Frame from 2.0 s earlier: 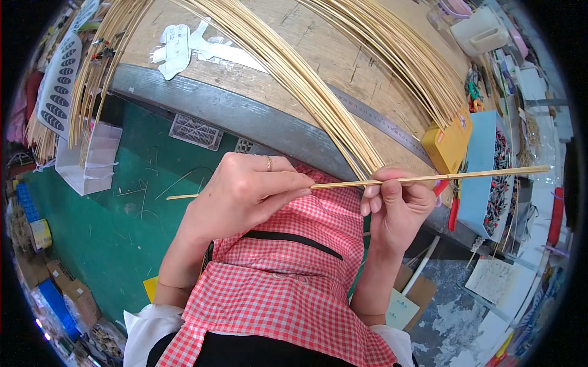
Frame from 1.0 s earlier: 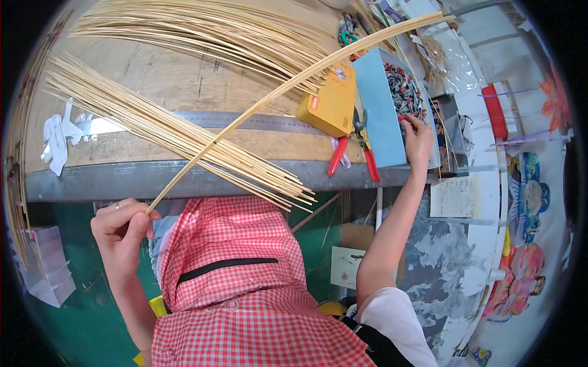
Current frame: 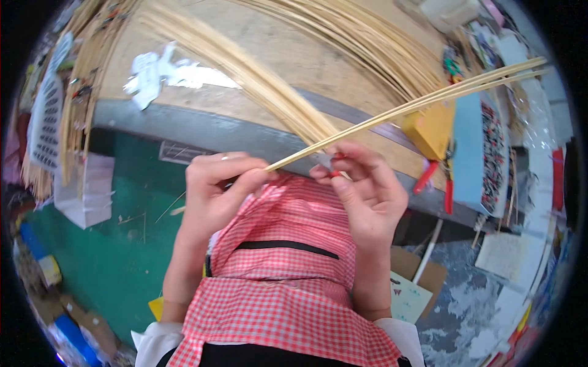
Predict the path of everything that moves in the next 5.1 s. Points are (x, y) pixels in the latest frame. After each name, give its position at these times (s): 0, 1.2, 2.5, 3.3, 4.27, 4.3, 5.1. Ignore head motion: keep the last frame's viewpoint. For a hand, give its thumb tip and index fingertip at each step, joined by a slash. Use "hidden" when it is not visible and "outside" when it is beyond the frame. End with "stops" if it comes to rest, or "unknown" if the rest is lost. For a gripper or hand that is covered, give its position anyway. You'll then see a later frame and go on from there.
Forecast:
bunch of thin bamboo strips: (326, 142) (299, 168) (305, 199) (351, 200) (310, 154) (304, 157) (277, 171)
small metal clip with red tips: (336, 165) (298, 181) hidden hidden hidden hidden hidden
small metal clip with red tips: hidden hidden hidden hidden (484, 174) (469, 172) (300, 177)
small metal clip: hidden (167, 204) (173, 210) hidden hidden hidden (153, 208)
left hand: (265, 169)/(269, 173) (272, 178)/(275, 172) (284, 206)/(283, 197) (277, 205)/(274, 202) (250, 171)/(254, 171) (253, 170)/(258, 170) (273, 172)/(275, 169)
right hand: (333, 181)/(341, 147) (303, 196)/(299, 173) (339, 201)/(343, 180) (351, 206)/(360, 179) (481, 173)/(487, 162) (471, 172)/(477, 157) (305, 191)/(306, 180)

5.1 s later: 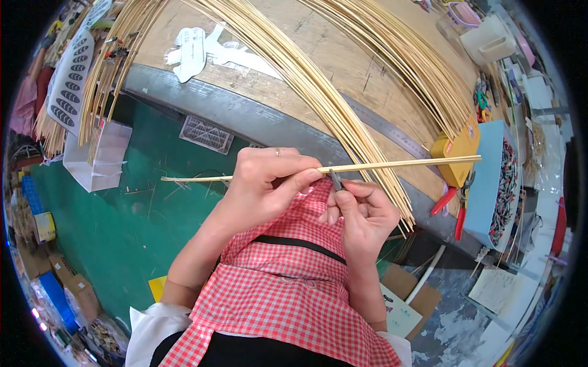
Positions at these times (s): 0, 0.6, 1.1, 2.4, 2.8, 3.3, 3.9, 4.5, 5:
bunch of thin bamboo strips: (322, 171) (326, 183) (279, 140) (121, 32) (121, 32) (121, 32) hidden hidden hidden
bunch of thin bamboo strips: hidden hidden hidden hidden (372, 28) (386, 29) (226, 99) (228, 99) (226, 106)
small metal clip with red tips: hidden (279, 186) (175, 141) hidden hidden hidden hidden hidden hidden
small metal clip with red tips: (336, 181) (373, 203) (360, 177) hidden hidden hidden hidden hidden hidden
left hand: (314, 171)/(316, 168) (301, 165)/(310, 158) (155, 106)/(162, 96) (72, 88)/(71, 77) (107, 106)/(108, 88) (176, 101)/(184, 84) (227, 108)/(240, 101) (235, 106)/(247, 95) (235, 111)/(248, 103)
right hand: (338, 195)/(342, 184) (418, 191)/(411, 185) (487, 211)/(485, 201) (479, 168)/(476, 160) (436, 112)/(437, 108) (440, 146)/(438, 142) (323, 215)/(318, 210) (341, 204)/(340, 200) (336, 209)/(333, 202)

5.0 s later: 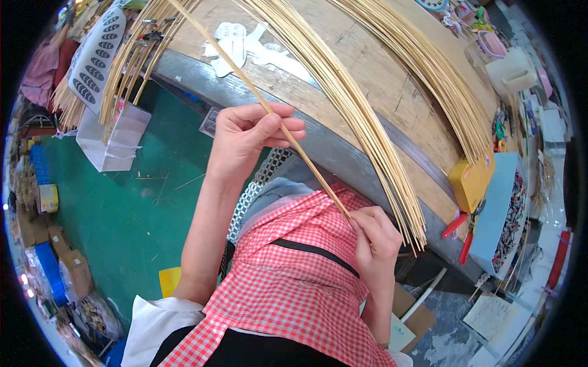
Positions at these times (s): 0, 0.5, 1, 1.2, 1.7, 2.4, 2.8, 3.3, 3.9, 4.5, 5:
bunch of thin bamboo strips: (266, 108) (274, 109) (272, 107) (273, 105) (267, 106) (270, 105) (290, 116) (345, 153) (444, 161) (461, 154) (459, 146)
single thin bamboo strip: hidden hidden (364, 84) (368, 88) (276, 111) hidden hidden hidden hidden hidden hidden
left hand: (276, 114)/(289, 108) (284, 118)/(295, 114) (286, 117)/(296, 114) (289, 119)/(299, 116) (277, 112)/(289, 103) (275, 108)/(287, 101) (302, 129)/(311, 127) (351, 171)/(356, 164) (375, 203)/(381, 189) (377, 165)/(388, 155) (385, 159)/(393, 145)
right hand: (358, 222)/(357, 215) (402, 183)/(406, 179) (417, 186)/(418, 186) (422, 202)/(424, 203) (381, 227)/(388, 226) (372, 226)/(378, 226) (360, 228)/(369, 219) (347, 206)/(352, 204) (420, 171)/(424, 168) (430, 155)/(436, 148) (439, 142)/(439, 146)

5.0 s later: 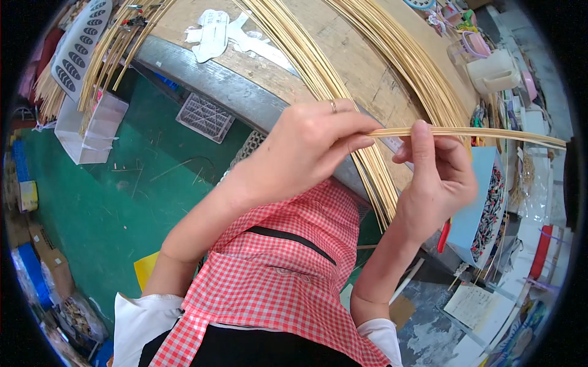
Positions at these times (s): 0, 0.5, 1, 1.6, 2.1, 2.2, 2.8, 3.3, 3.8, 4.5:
bunch of thin bamboo strips: (436, 131) (395, 132) (403, 181) (415, 216) (417, 239) (417, 244) (415, 221) (417, 153) (399, 136) (381, 129)
left hand: (361, 143)/(370, 130) (319, 148)/(323, 140) (336, 183)/(349, 172) (340, 207)/(349, 196) (339, 225)/(353, 211) (339, 228)/(353, 216) (340, 213)/(347, 203) (348, 151)/(357, 138) (339, 150)/(347, 143) (319, 152)/(323, 151)
right hand: (416, 126)/(416, 131) (496, 214)/(493, 207) (384, 179)/(380, 169) (377, 208)/(382, 197) (378, 234)/(383, 217) (379, 239)/(385, 221) (376, 211)/(382, 204) (389, 142)/(391, 134) (405, 143)/(400, 140) (481, 227)/(484, 231)

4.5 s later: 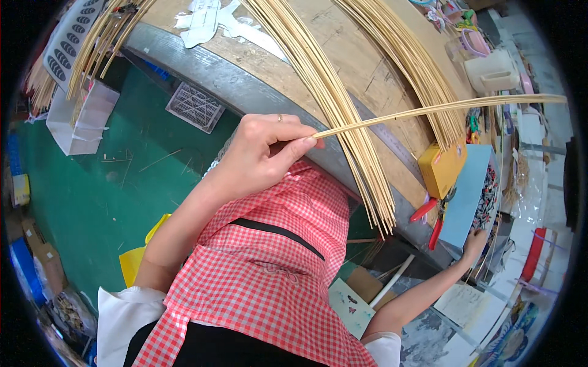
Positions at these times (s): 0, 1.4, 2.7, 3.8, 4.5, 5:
bunch of thin bamboo strips: (377, 120) (374, 126) (381, 165) (357, 197) (378, 208) (390, 185)
small metal clip with red tips: hidden (484, 228) (356, 175) (215, 162) hidden hidden
left hand: (309, 142)/(314, 141) (313, 148)/(317, 147) (312, 172)/(320, 166) (314, 194)/(328, 181) (318, 192)/(320, 188) (317, 174)/(301, 175)
right hand: (473, 228)/(476, 232) (493, 228)/(492, 220) (406, 185)/(419, 155) (387, 210)/(393, 198) (395, 207)/(400, 188) (468, 220)/(470, 217)

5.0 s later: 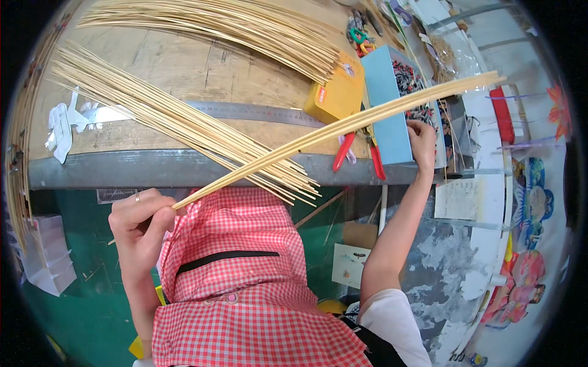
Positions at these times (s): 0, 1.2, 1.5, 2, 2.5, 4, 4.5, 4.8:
bunch of thin bamboo strips: (262, 162) (200, 164) (201, 175) (196, 179) (198, 181) (215, 223) (224, 197) (222, 193)
small metal clip with red tips: hidden (104, 244) (107, 249) (108, 251) (107, 251) (100, 253) stops
left hand: (175, 208)/(176, 211) (164, 195)/(165, 192) (175, 194)/(175, 188) (176, 195)/(176, 189) (181, 197)/(182, 191) (206, 228)/(207, 217) (179, 216)/(180, 214) (178, 213)/(179, 209)
right hand: (407, 125)/(408, 122) (207, 189)/(197, 187) (214, 201)/(198, 180) (211, 199)/(202, 180) (210, 195)/(203, 171) (224, 222)/(225, 213) (419, 111)/(417, 104) (406, 121)/(408, 116)

